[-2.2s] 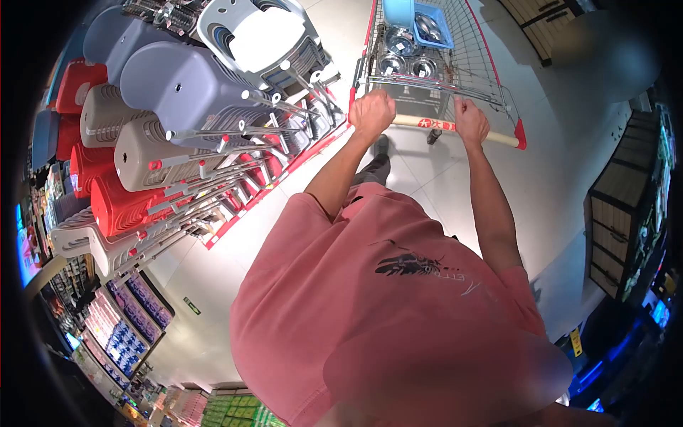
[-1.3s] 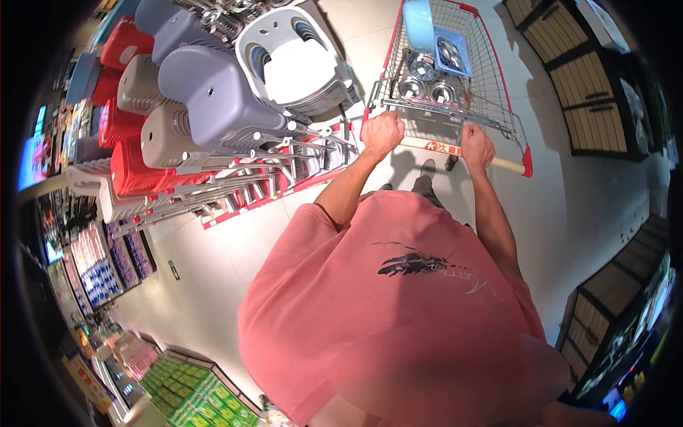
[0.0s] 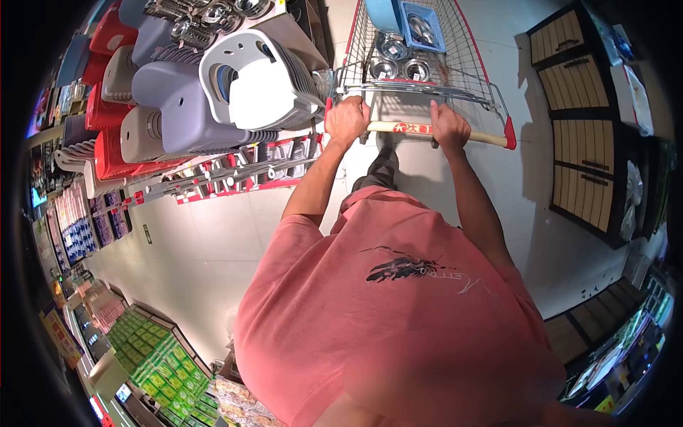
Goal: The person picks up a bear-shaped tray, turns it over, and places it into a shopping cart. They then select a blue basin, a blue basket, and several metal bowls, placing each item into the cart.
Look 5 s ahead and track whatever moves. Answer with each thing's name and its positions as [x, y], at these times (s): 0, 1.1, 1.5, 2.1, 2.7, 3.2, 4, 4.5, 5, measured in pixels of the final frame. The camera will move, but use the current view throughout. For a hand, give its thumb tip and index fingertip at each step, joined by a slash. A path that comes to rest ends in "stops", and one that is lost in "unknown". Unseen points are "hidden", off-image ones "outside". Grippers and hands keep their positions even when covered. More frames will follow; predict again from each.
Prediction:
red-trimmed shopping cart: [418, 69] [403, 14] [399, 6] outside outside outside outside stops
small steel bowl: [383, 70] [383, 70] [383, 70] [383, 70] [383, 70] [375, 50] outside outside outside
left hand: [363, 104]/[358, 108] [363, 30]/[359, 33] [362, 13]/[358, 18] [358, 2]/[355, 4] outside outside outside outside outside
right hand: [433, 104]/[440, 117] [422, 33]/[434, 45] [419, 18]/[430, 27] outside [377, 14]/[373, 15] [367, 5]/[371, 6] outside outside outside

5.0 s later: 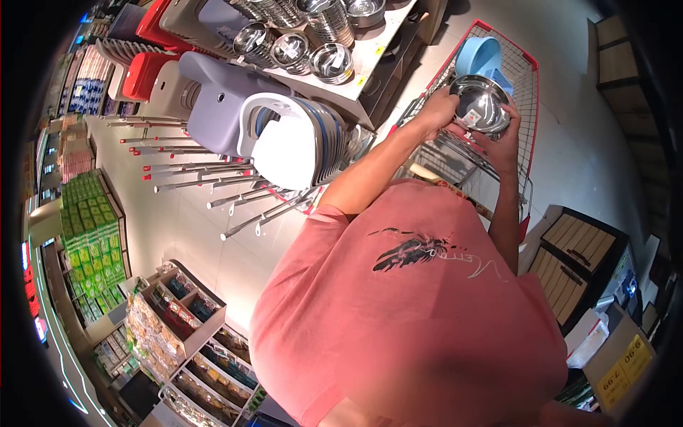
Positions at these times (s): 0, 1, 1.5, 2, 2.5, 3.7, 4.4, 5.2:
red-trimmed shopping cart: [475, 133] [475, 133] [475, 133] [469, 134] [469, 133] [479, 112] [490, 93] [490, 93]
small steel bowl: [478, 105] [329, 59] stops
small steel bowl: [463, 145] [463, 145] [463, 145] [463, 145] [466, 138] [493, 79] [463, 83] [283, 53]
left hand: [460, 98]/[466, 98] [315, 71]/[315, 77] [320, 69]/[302, 80] [407, 125]/[407, 119] [418, 147]/[422, 141] [457, 115]/[454, 106] [457, 78]/[463, 81] [274, 65]/[277, 66]
right hand: [472, 131]/[505, 100] [461, 138]/[475, 115] [455, 142]/[468, 120] [512, 132]/[511, 131] [482, 140]/[479, 136] [521, 91]/[519, 91] [477, 107]/[488, 86] [467, 115]/[474, 101]

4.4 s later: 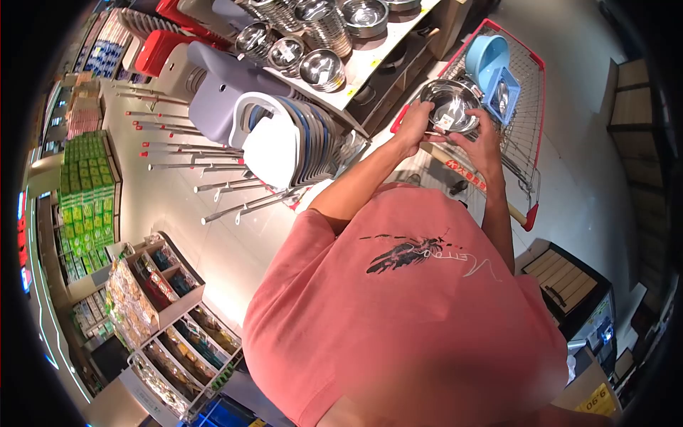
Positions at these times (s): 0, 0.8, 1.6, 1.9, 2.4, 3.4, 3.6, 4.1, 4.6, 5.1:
red-trimmed shopping cart: [486, 128] [486, 128] [486, 128] [486, 121] [487, 117] [493, 89] [499, 82] [511, 67] [511, 44] [512, 36]
small steel bowl: [448, 107] [280, 55] [289, 54] stops
large steel bowl: [457, 104] [457, 104] [457, 104] [457, 104] [457, 104] [465, 92] [469, 87] [497, 59] [536, 17] [536, 25]
left hand: [432, 104]/[440, 107] [269, 67]/[271, 68] [275, 63]/[269, 66] [294, 52]/[288, 48] [435, 119]/[437, 111] [438, 105]/[442, 100] [443, 97]/[447, 92] [456, 70]/[460, 65] [464, 51]/[457, 51] [465, 45]/[460, 43]
right hand: [450, 136]/[467, 114] [444, 141]/[455, 127] [436, 134]/[448, 123] [430, 145]/[443, 141] [484, 98]/[486, 99] [468, 101]/[470, 99] [473, 91]/[476, 92] [508, 61]/[508, 67] [544, 37]/[550, 35] [540, 42]/[547, 42]

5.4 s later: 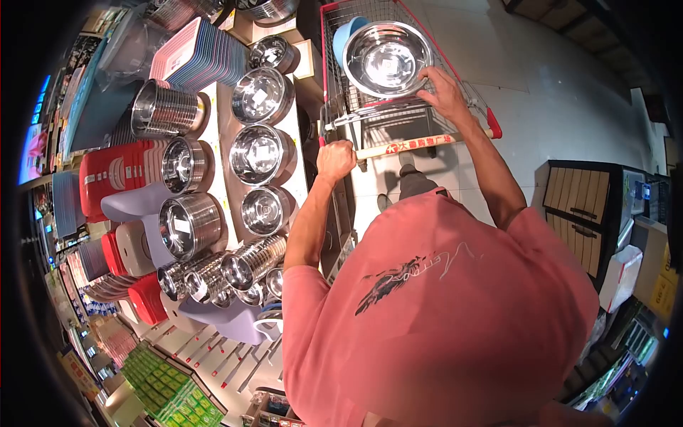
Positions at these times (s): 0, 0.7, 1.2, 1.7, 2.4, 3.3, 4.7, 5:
red-trimmed shopping cart: [400, 96] [412, 31] stops
large steel bowl: [387, 60] [385, 53] [342, 56] [353, 42] [374, 34] [363, 39] [304, 70] [305, 89]
large steel bowl: hidden hidden hidden hidden hidden hidden [285, 16] [265, 48]
left hand: [351, 150]/[347, 153] [369, 62]/[362, 54] [325, 80]/[318, 71] [339, 62]/[330, 51] [364, 54]/[344, 40] [337, 53]/[335, 49] [296, 91]/[289, 88] [308, 109]/[298, 112]
right hand: [418, 92]/[422, 77] [419, 71]/[421, 58] [411, 62]/[417, 57] [399, 21]/[396, 31] [400, 15]/[407, 12] [388, 16]/[401, 23] [304, 7]/[310, 16] [277, 40]/[284, 45]

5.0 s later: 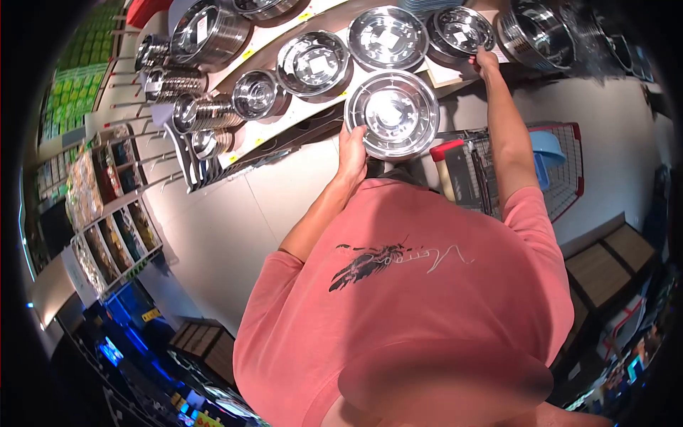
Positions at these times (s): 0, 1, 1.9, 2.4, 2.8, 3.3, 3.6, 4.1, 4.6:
large steel bowl: [392, 114] [408, 98] [361, 87] [323, 32] outside outside outside outside outside
left hand: [364, 128]/[363, 111] [384, 108]/[384, 95] [337, 105]/[339, 96] [284, 58]/[288, 57] [241, 1]/[248, 0] [254, 1]/[235, 17] [253, 5]/[240, 23] [254, 6]/[259, 11] outside/[248, 6]
right hand: [477, 46]/[470, 54] [452, 92]/[446, 107] [393, 92]/[396, 108] [389, 77]/[386, 92] [413, 109]/[411, 119] [426, 120]/[422, 130] [425, 121]/[421, 130] [428, 124]/[424, 135] [431, 129]/[427, 138]

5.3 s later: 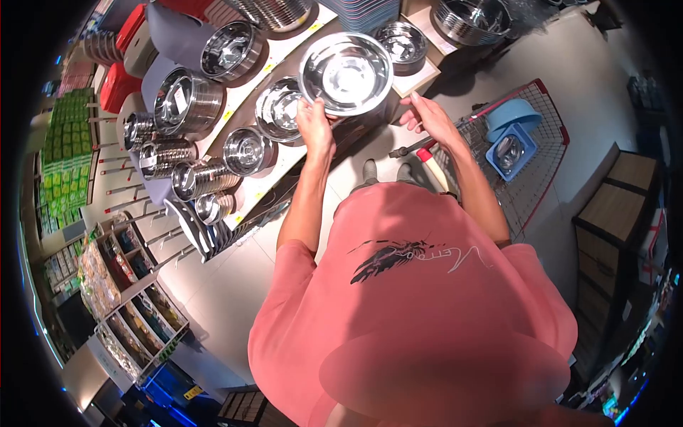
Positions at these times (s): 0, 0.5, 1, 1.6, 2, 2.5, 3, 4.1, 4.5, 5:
red-trimmed shopping cart: [496, 160] [496, 160] [496, 160] [496, 168] [498, 179] [505, 176] [531, 163] [531, 147] stops
large steel bowl: [346, 74] [412, 37] [400, 44] stops
bear-shaped metal tray: [509, 152] [509, 152] [509, 152] [509, 152] [509, 152] [509, 152] [509, 152] [516, 143] [525, 138] [492, 130]
left hand: [320, 96]/[319, 99] [370, 121]/[366, 118] [346, 149]/[347, 148] [425, 148]/[423, 136] [456, 175]/[450, 168] [471, 171]/[460, 168] [499, 151]/[489, 147] [492, 148]/[491, 146] stops
right hand: [412, 94]/[404, 110] [431, 47]/[430, 59] [421, 48]/[420, 62] [486, 141]/[481, 151] [501, 221]/[502, 222] [500, 225]/[498, 227] [528, 208]/[525, 215] [520, 142]/[517, 143] [539, 140]/[536, 143] [517, 140]/[516, 142]

